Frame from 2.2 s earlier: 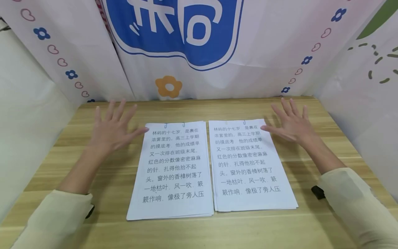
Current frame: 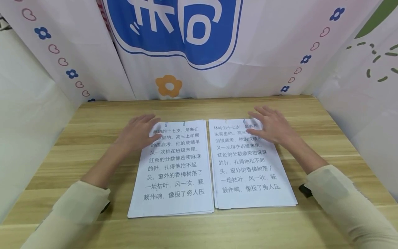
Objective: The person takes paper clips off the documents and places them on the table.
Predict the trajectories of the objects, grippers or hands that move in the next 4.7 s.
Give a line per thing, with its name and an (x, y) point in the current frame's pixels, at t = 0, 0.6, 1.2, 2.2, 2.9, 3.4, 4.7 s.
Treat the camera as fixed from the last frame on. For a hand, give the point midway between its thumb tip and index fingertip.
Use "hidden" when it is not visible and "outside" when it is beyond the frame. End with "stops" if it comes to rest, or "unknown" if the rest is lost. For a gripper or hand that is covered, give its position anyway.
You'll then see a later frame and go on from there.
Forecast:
left hand: (155, 127) (169, 128) (184, 126) (202, 123) (207, 124) (208, 121) (207, 118)
right hand: (242, 121) (243, 121) (247, 120) (250, 121) (249, 122) (249, 122) (252, 117)

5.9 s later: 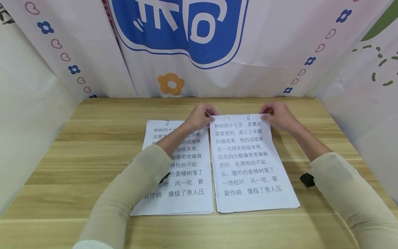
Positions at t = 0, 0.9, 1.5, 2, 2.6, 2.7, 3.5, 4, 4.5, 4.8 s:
right hand: (255, 116) (246, 114) (244, 115) (245, 116) (246, 115) (246, 115) stops

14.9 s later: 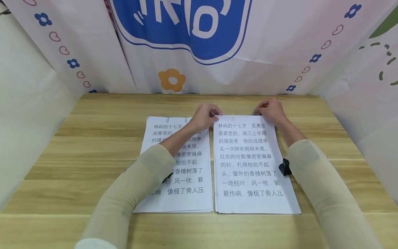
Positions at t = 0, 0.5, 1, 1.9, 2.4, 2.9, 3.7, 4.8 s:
right hand: (251, 110) (250, 110) (251, 110) (253, 111) (253, 110) (244, 108) (233, 112) (228, 115)

